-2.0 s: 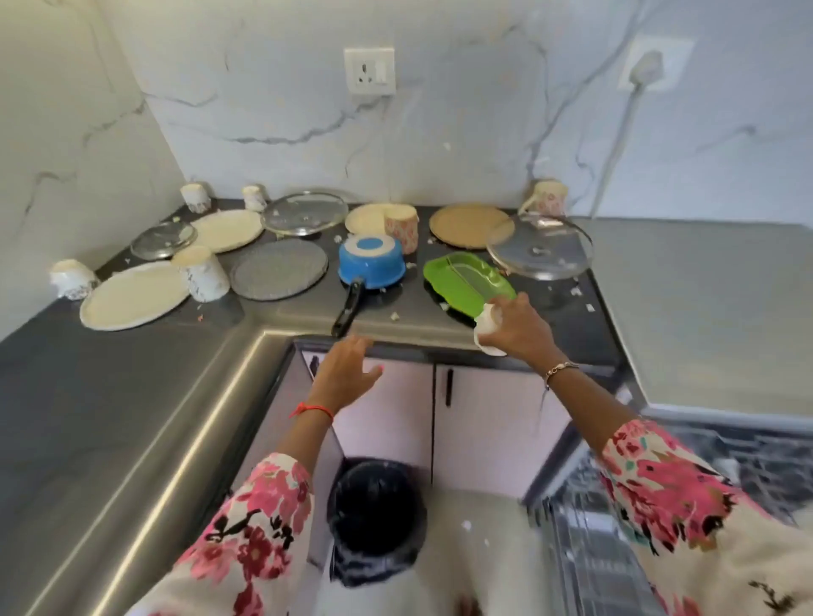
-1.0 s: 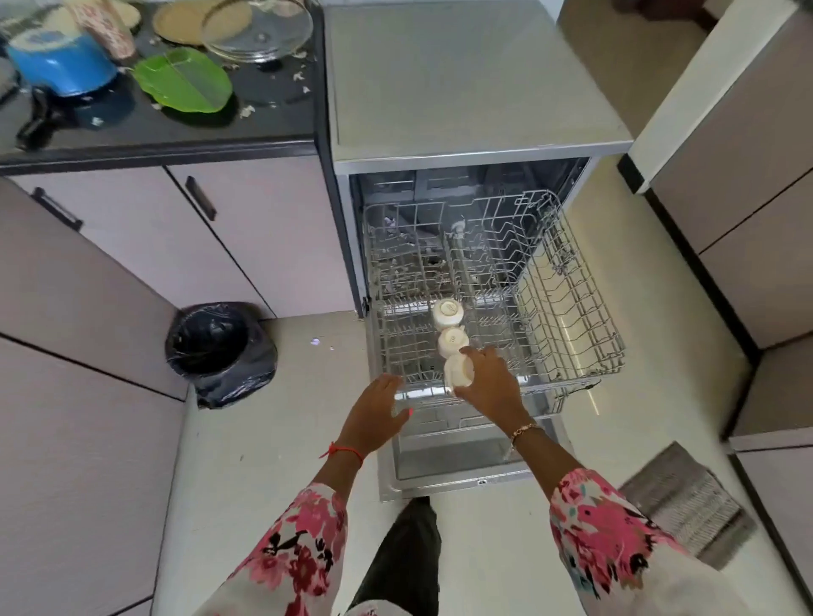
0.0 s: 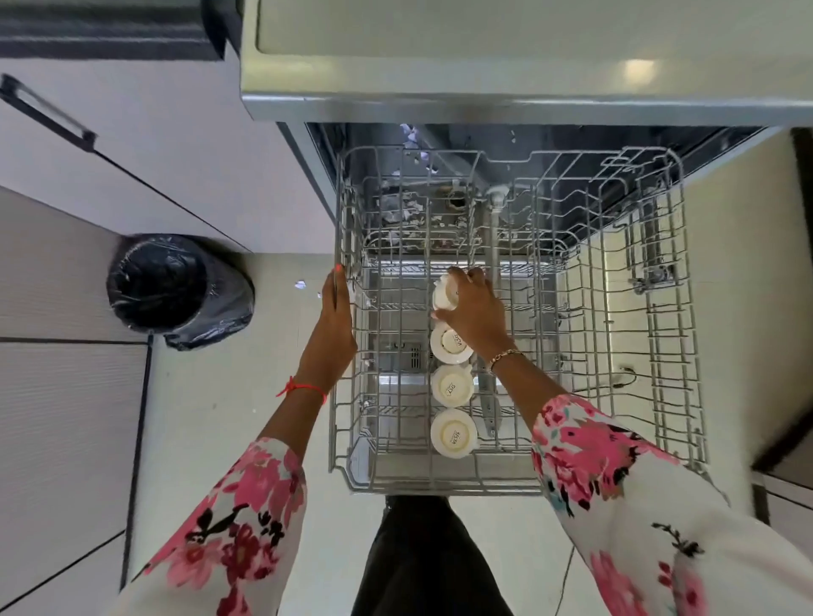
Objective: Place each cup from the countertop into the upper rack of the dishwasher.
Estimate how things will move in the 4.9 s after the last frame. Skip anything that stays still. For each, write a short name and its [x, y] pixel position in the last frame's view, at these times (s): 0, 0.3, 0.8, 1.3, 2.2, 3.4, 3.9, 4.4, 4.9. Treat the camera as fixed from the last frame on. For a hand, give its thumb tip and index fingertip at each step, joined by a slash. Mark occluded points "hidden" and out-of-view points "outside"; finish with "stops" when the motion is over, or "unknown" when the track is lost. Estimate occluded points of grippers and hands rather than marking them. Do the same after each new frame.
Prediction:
left hand: [331, 331]/[337, 267] [334, 332]/[336, 268] [338, 331]/[339, 268] [339, 331]/[338, 270] [340, 367]/[317, 321] outside outside outside outside
right hand: [433, 312]/[451, 268] [430, 314]/[444, 274] [429, 316]/[446, 272] [438, 314]/[452, 278] [418, 335]/[439, 286] outside outside outside outside

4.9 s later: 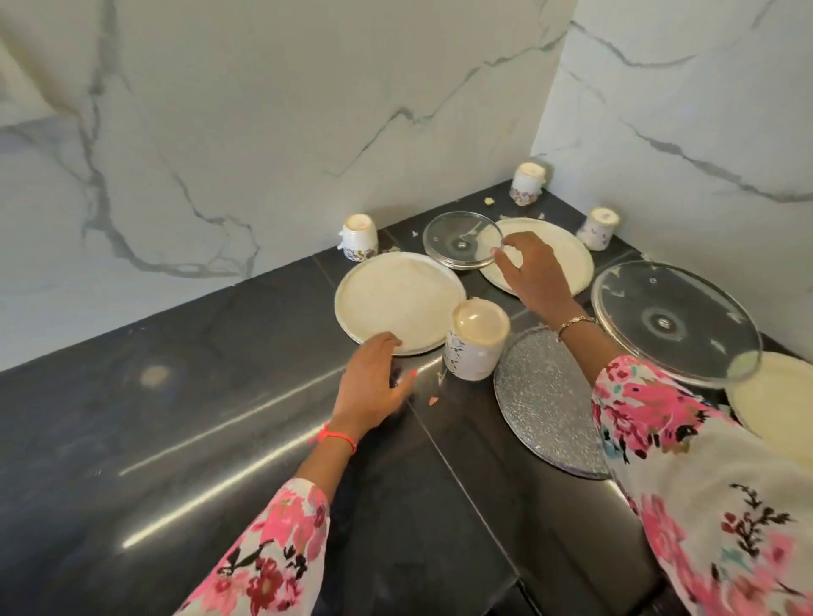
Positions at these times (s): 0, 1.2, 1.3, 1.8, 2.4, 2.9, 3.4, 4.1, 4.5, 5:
small white cup with floral rim: [358, 238] [353, 236] [351, 231] [362, 266] [422, 542] outside hidden hidden hidden hidden
left hand: [415, 371]/[398, 342] [331, 298]/[308, 272] [332, 299]/[308, 272] [327, 302]/[307, 272] [372, 503]/[362, 437] outside outside unknown
right hand: [495, 251]/[504, 245] [358, 241]/[346, 217] [358, 236]/[346, 210] [363, 277]/[363, 239] [419, 547]/[433, 484] outside unknown

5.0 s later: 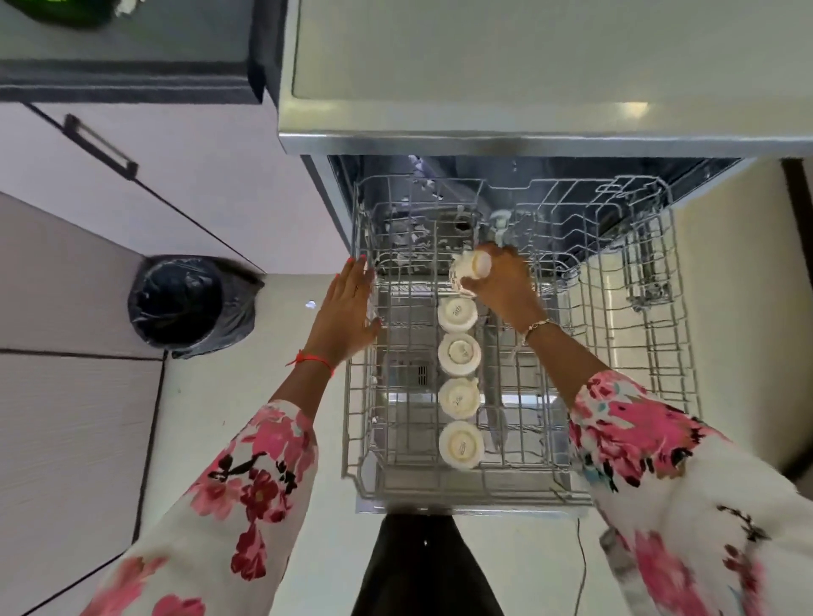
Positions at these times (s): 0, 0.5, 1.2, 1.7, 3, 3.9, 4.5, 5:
small white cup with floral rim: [470, 269] [454, 266] [450, 270] [453, 268] [426, 298] stops
left hand: [378, 318]/[367, 262] [356, 311]/[366, 252] [358, 310]/[364, 255] [360, 310]/[364, 254] outside outside outside outside
right hand: [463, 282]/[475, 246] [445, 280]/[457, 248] [444, 289]/[452, 250] [443, 274]/[465, 241] [89, 399]/[124, 376] outside outside outside

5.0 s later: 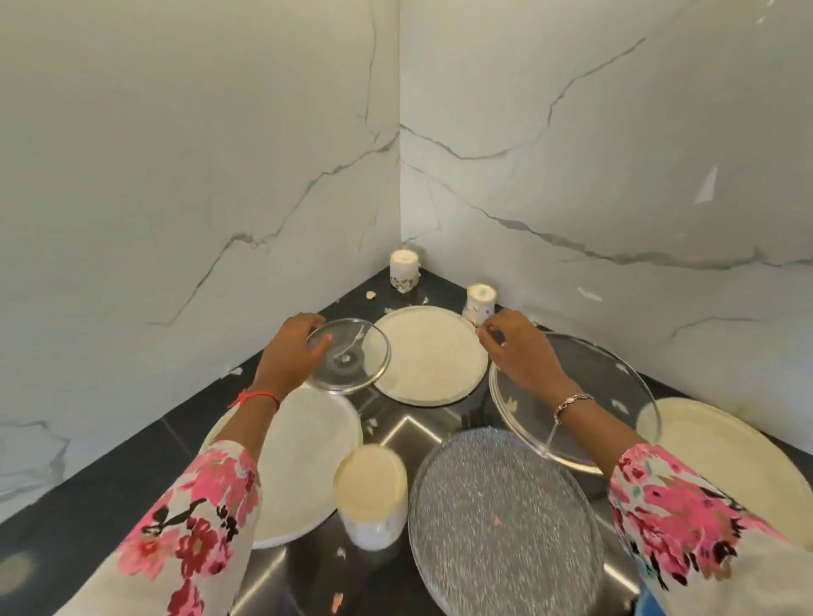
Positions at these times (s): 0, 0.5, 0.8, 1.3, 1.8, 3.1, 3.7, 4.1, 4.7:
small white cup with red flowers: [404, 271] [407, 268] [409, 271] [405, 264] [410, 361] hidden hidden hidden hidden
small white cup with blue flowers: [479, 304] [478, 305] [478, 307] [483, 295] [524, 392] hidden hidden hidden hidden
left hand: [327, 336]/[321, 320] [408, 285]/[401, 252] [412, 281]/[410, 242] [416, 272]/[408, 241] [424, 385]/[419, 329] unknown
right hand: [480, 329]/[485, 329] [469, 303]/[465, 274] [470, 308]/[465, 292] [475, 293]/[468, 278] [518, 400]/[506, 366] unknown

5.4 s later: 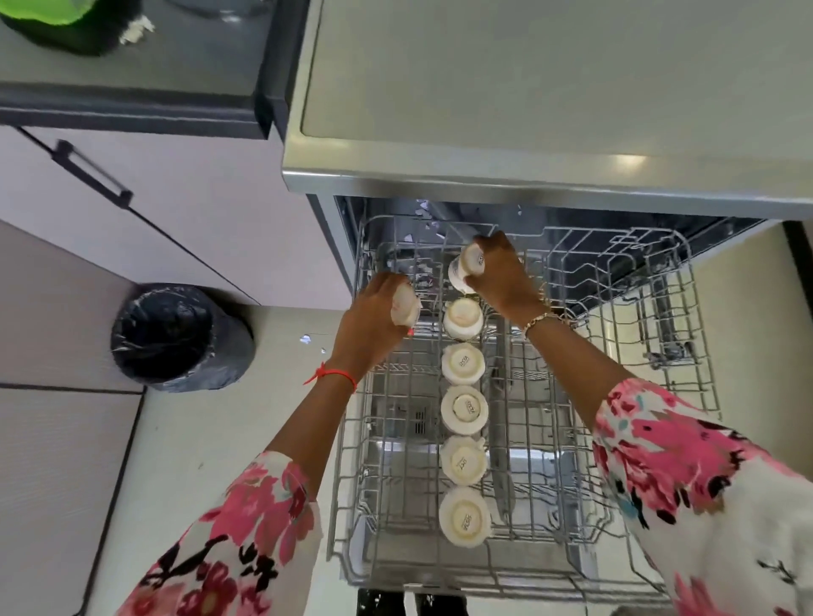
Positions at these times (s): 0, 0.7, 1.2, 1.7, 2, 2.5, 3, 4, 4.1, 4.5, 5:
left hand: [409, 327]/[405, 279] [409, 324]/[409, 278] [417, 328]/[400, 244] [371, 337]/[347, 281] [358, 362]/[349, 299] [367, 355]/[351, 296] [315, 464]/[291, 408] outside outside outside outside
right hand: [469, 276]/[474, 237] [455, 291]/[461, 253] [423, 316]/[407, 270] [398, 322]/[400, 272] [389, 322]/[396, 278] [387, 342]/[406, 272] [371, 432]/[386, 376] outside outside outside outside

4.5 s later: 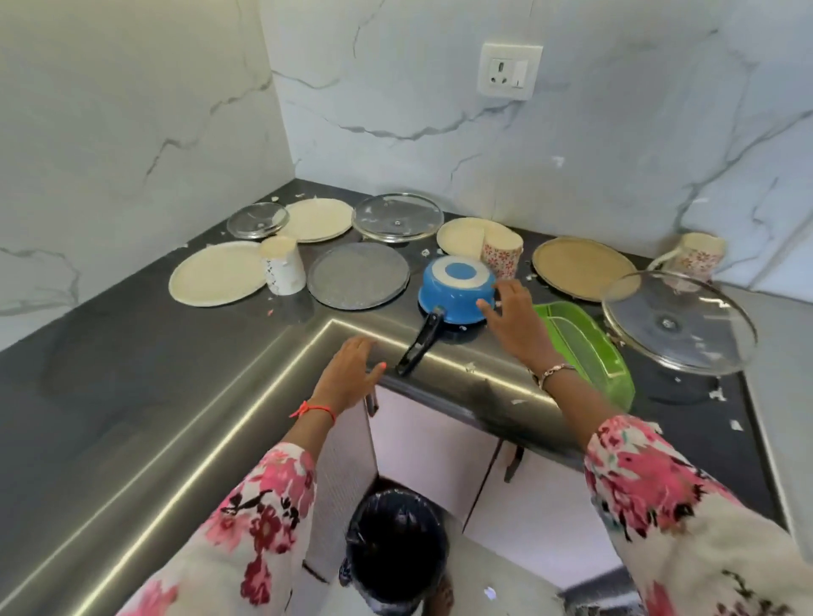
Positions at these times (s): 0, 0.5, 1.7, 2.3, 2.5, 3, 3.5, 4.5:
pink floral mug: [502, 254] [496, 258] [568, 385] outside outside outside outside hidden
left hand: [382, 363]/[374, 339] [407, 332]/[392, 314] [440, 487]/[415, 440] outside outside outside outside outside
right hand: [481, 303]/[493, 287] [482, 246]/[501, 223] [550, 382]/[579, 331] outside outside outside outside outside

